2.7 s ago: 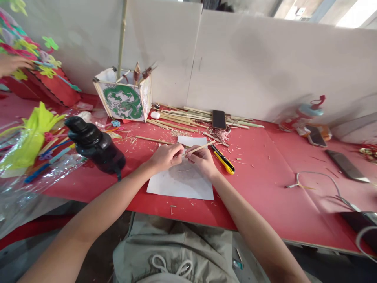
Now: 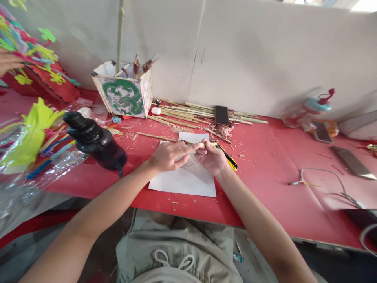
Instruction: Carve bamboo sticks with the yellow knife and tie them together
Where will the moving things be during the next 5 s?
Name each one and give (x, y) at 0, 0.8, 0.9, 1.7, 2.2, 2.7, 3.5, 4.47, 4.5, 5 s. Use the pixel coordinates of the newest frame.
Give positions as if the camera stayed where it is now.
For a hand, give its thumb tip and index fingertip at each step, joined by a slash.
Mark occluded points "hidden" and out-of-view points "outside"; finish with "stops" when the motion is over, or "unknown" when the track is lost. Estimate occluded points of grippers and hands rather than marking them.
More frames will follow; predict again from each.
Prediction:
short flat bamboo strip: (203, 145) (211, 138) (209, 139) (199, 144) (200, 144) (202, 143) (195, 145) (198, 145) (201, 143) (202, 142)
left hand: (187, 156)/(200, 146) (186, 154)/(195, 147) (186, 154)/(194, 149) (181, 156)/(186, 154) stops
right hand: (204, 142)/(205, 143) (203, 139)/(201, 141) (201, 140)/(199, 143) (195, 148)/(195, 151) (196, 148)/(195, 151) (197, 147)/(196, 150) (192, 150)/(192, 152) (195, 149)/(195, 151) stops

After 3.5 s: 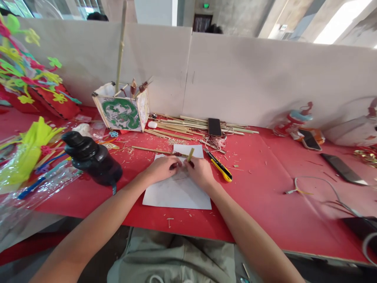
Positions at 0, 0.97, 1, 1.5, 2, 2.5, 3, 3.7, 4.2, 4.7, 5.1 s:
short flat bamboo strip: (190, 157) (192, 157) (195, 155) (195, 154) (195, 155) (197, 154) (195, 155) (185, 160) (185, 161) (185, 161) (190, 158)

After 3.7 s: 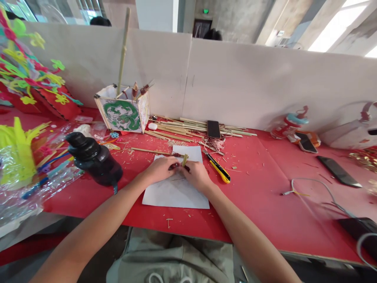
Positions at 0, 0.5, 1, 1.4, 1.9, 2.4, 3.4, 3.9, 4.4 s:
right hand: (182, 167)/(182, 169) (182, 166)/(182, 168) (182, 166)/(182, 168) (187, 163)/(187, 165) (186, 163)/(186, 165) (187, 162)/(188, 163) (187, 162)/(187, 164) (187, 163)/(187, 164) (186, 163)/(185, 161)

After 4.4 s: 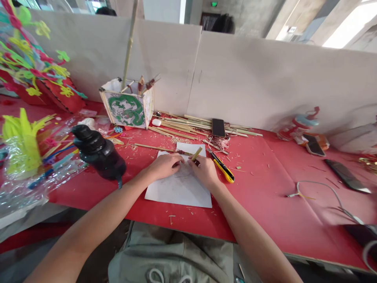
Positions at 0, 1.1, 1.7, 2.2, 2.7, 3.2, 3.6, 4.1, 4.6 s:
left hand: (179, 166)/(184, 164) (183, 162)/(182, 162) (183, 160)/(184, 158) (182, 159)/(182, 159) (183, 160)/(183, 162) (184, 162)/(185, 164) (179, 156)/(178, 159) (182, 162)/(182, 160) (183, 163)/(182, 163)

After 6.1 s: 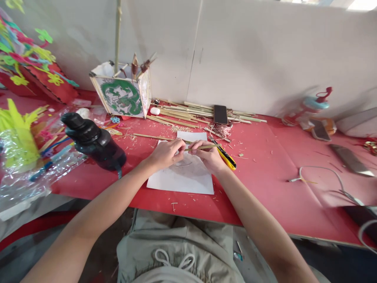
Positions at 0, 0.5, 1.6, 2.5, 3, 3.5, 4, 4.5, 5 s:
short flat bamboo strip: (200, 148) (201, 147) (200, 148) (198, 152) (206, 146) (202, 149) (201, 150) (198, 152) (195, 157)
right hand: (192, 152)/(194, 150) (191, 151)/(192, 151) (191, 151)/(192, 150) (189, 151)/(188, 151) (197, 146)/(197, 146) (192, 149)/(193, 149) (191, 150)/(192, 150) (189, 151)/(189, 152) (190, 157)/(186, 157)

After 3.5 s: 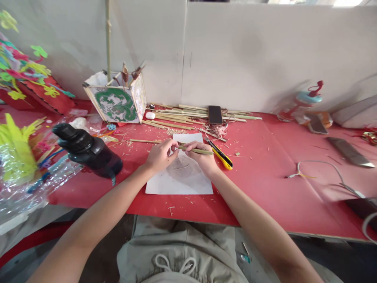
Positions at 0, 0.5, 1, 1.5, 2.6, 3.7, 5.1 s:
short flat bamboo strip: (196, 150) (196, 151) (193, 154) (191, 159) (187, 152) (192, 145) (183, 149)
left hand: (178, 150)/(177, 148) (175, 151)/(176, 150) (175, 152)/(176, 150) (177, 154)/(176, 154) (175, 157)/(178, 156) (175, 157)/(178, 155) (177, 150)/(183, 142)
right hand: (186, 152)/(187, 151) (185, 153)/(186, 152) (184, 154)/(183, 154) (186, 159)/(181, 160) (184, 158)/(183, 160) (189, 153)/(186, 154) (183, 158)/(182, 160)

